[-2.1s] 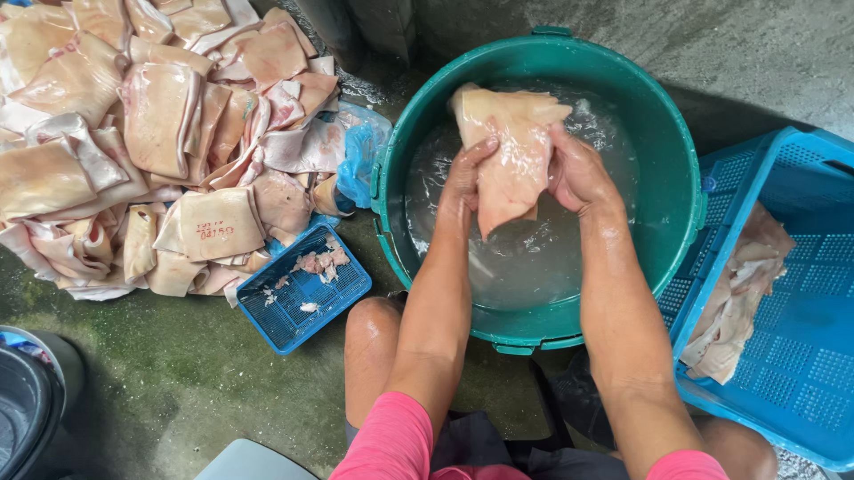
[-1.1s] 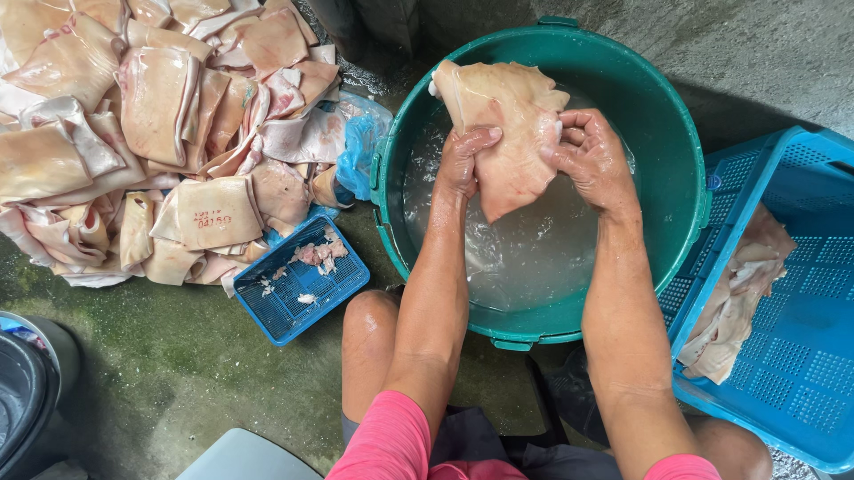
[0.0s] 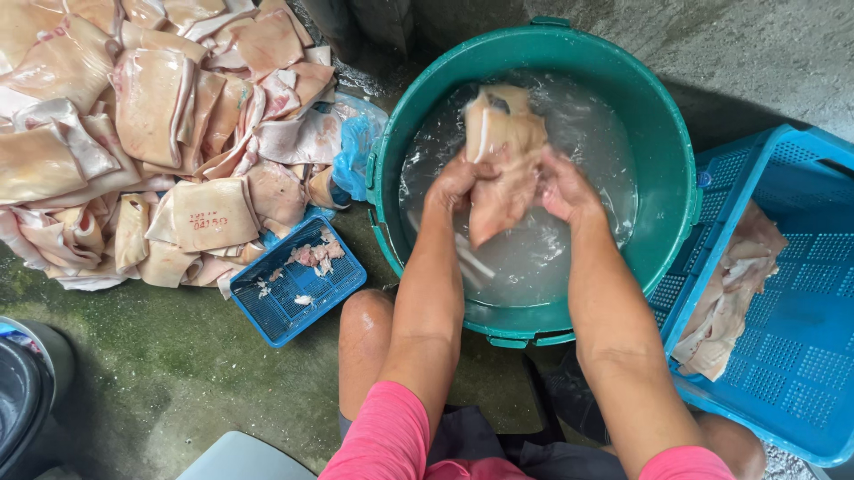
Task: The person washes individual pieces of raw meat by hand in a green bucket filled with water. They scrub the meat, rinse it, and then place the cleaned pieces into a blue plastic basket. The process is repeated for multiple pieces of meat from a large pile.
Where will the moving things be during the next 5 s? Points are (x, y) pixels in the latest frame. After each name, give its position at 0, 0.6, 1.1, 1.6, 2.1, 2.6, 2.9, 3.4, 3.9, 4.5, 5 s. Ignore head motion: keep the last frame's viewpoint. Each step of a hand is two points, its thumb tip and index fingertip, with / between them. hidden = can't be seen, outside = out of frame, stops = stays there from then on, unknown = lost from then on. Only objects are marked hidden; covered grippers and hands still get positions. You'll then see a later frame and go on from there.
irregular pork skin pieces: (504, 157) (545, 107) (539, 106) (586, 112) outside outside (793, 278) (757, 242) (751, 245) (759, 261) (759, 261)
left hand: (500, 166)/(498, 138) (528, 127)/(495, 98) (524, 126)/(502, 100) (557, 132)/(542, 95) (784, 191)/(783, 131) outside (780, 277)/(771, 244) (741, 244)/(731, 221) (725, 241)/(741, 213) (785, 263)/(809, 253) (726, 237)/(780, 202)
right hand: (543, 150)/(526, 146) (552, 135)/(569, 108) (564, 142)/(578, 126) (591, 138)/(616, 120) (822, 213)/outside outside (795, 295)/(811, 293) (783, 254)/(806, 251) (734, 249)/(752, 241) (795, 270)/outside (733, 231)/(797, 195)

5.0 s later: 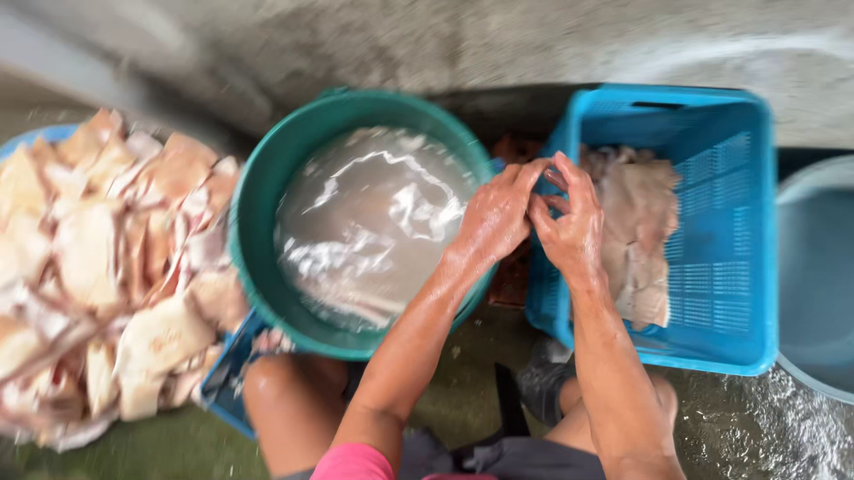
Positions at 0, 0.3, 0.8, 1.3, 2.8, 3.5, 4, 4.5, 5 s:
red-stamped pork skin slab: hidden hidden hidden hidden (372, 205) (400, 247) (367, 191) (354, 194) (380, 202)
pale square pork skin slab: hidden hidden hidden hidden hidden hidden hidden (406, 276) (427, 254)
left hand: (528, 204)/(544, 164) (415, 227)/(406, 194) (379, 236)/(373, 207) (378, 232)/(372, 203) (361, 212)/(369, 205) (388, 234)/(396, 232) (349, 190)/(358, 185) (327, 193)/(344, 190) (357, 209)/(369, 206)
right hand: (534, 198)/(559, 154) (418, 221)/(432, 181) (413, 296)/(428, 279) (433, 307)/(439, 300) (384, 195)/(389, 191) (374, 231)/(363, 204) (389, 306)/(418, 296) (417, 255)/(408, 249) (426, 219)/(429, 198)

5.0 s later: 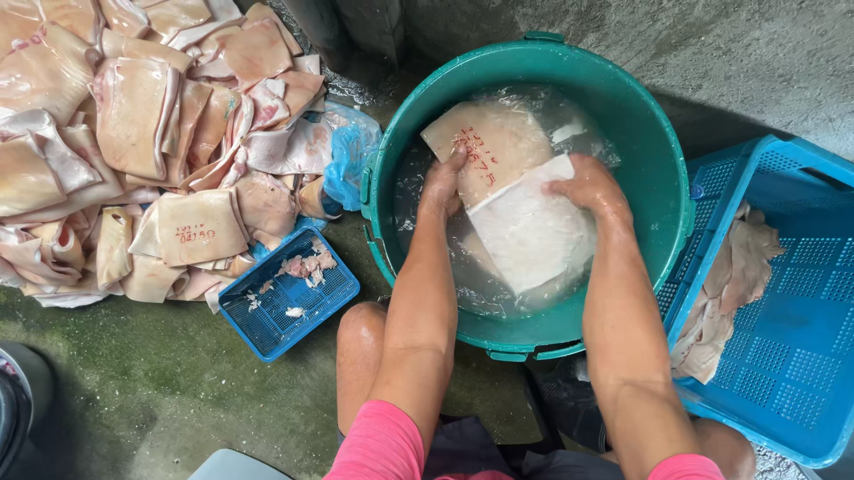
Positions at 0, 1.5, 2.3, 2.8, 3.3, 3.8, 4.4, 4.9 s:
red-stamped pork skin slab: (487, 147) (489, 153) (476, 130) (501, 174) (509, 177) (555, 79) (579, 95) (577, 97)
pale square pork skin slab: (530, 224) (514, 253) (522, 176) (508, 167) (509, 168) (539, 120) (557, 132) (554, 134)
left hand: (462, 147)/(469, 146) (467, 136)/(458, 122) (456, 156)/(470, 165) (464, 187)/(476, 182) (472, 154)/(464, 167) (498, 139)/(482, 99) (514, 142)/(499, 103) (514, 145)/(498, 106)
right hand: (546, 187)/(553, 163) (532, 195)/(539, 200) (565, 169)/(547, 156) (456, 207)/(448, 173) (532, 173)/(532, 173) (557, 149)/(581, 114) (573, 154)/(600, 138) (574, 156)/(597, 140)

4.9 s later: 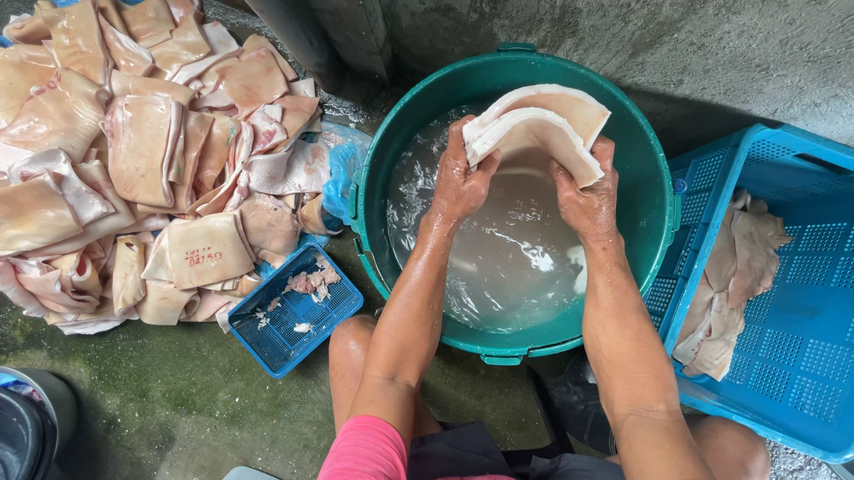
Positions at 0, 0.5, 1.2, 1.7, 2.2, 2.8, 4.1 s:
red-stamped pork skin slab: (552, 104) (549, 111) (758, 126) outside (712, 336) (691, 324) hidden
pale square pork skin slab: (534, 140) (527, 144) (668, 175) (792, 326) (676, 333) (659, 322) (684, 343)
left hand: (496, 152)/(478, 117) (492, 159)/(476, 121) (633, 178)/(617, 121) (800, 306)/(800, 270) (699, 320)/(686, 303) (680, 323)/(685, 280) (547, 211)/(540, 138)
right hand: (555, 160)/(576, 144) (553, 166)/(577, 145) (715, 198)/(780, 186) outside (736, 345)/(758, 333) (726, 334)/(737, 328) (551, 201)/(617, 150)

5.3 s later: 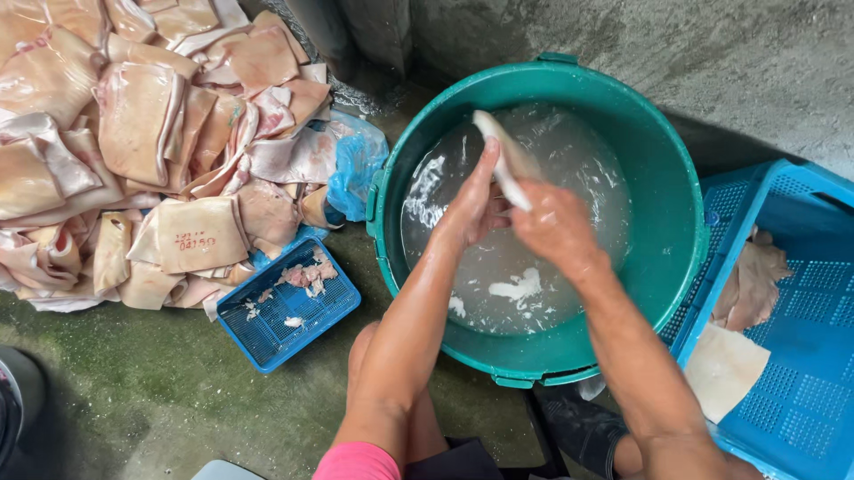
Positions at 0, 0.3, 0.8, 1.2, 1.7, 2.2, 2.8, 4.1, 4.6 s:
small red-stamped pork skin: (507, 157) (494, 205) (482, 182) (513, 183) (519, 239) (515, 214) (506, 214) (494, 206) (489, 202)
pinkish pork skin piece: hidden hidden hidden hidden hidden hidden hidden (546, 171) (517, 203)
left hand: (493, 152)/(506, 167) (469, 191)/(481, 195) (465, 178)/(484, 183) (479, 172)/(482, 177) (499, 214)/(503, 212) (507, 195)/(488, 177) (518, 182)/(507, 165) (482, 163)/(480, 160) (487, 191)/(478, 187)
right hand: (517, 202)/(509, 195) (514, 200)/(520, 168) (485, 207)/(481, 194) (534, 176)/(527, 164) (486, 197)/(494, 173) (531, 197)/(524, 205) (506, 192)/(498, 195) (540, 192)/(547, 192) (488, 204)/(482, 188)

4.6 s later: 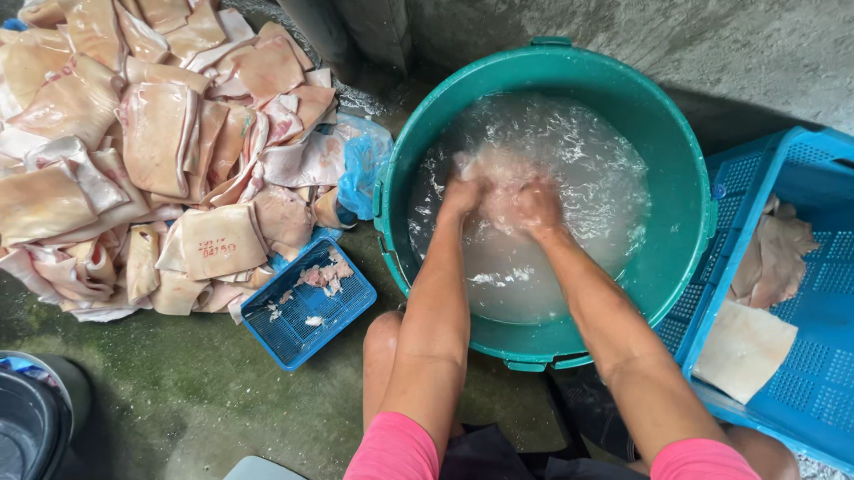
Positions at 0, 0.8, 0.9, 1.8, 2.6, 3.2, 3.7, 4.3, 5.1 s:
small red-stamped pork skin: (491, 189) (501, 203) (506, 189) (488, 181) (522, 189) (497, 195) (498, 193) (503, 208) (502, 196)
pinkish pork skin piece: (518, 187) (509, 187) (515, 179) (502, 186) (540, 183) (503, 195) (506, 184) (510, 205) (508, 196)
tapered pork skin piece: hidden hidden hidden hidden hidden (558, 154) (539, 213) (516, 233) (513, 230)
left hand: (488, 178)/(480, 175) (486, 190)/(479, 167) (485, 183)/(475, 151) (489, 181)/(484, 166) (510, 178)/(499, 167) (484, 156)/(467, 162) (484, 189)/(483, 183) (510, 193)/(493, 172) (506, 179)/(497, 174)
right hand: (489, 189)/(482, 174) (528, 150)/(535, 153) (551, 143)/(547, 155) (511, 175)/(512, 143) (552, 207)/(555, 215) (525, 182)/(529, 162) (558, 176)/(584, 152) (548, 161)/(578, 158) (526, 193)/(528, 185)

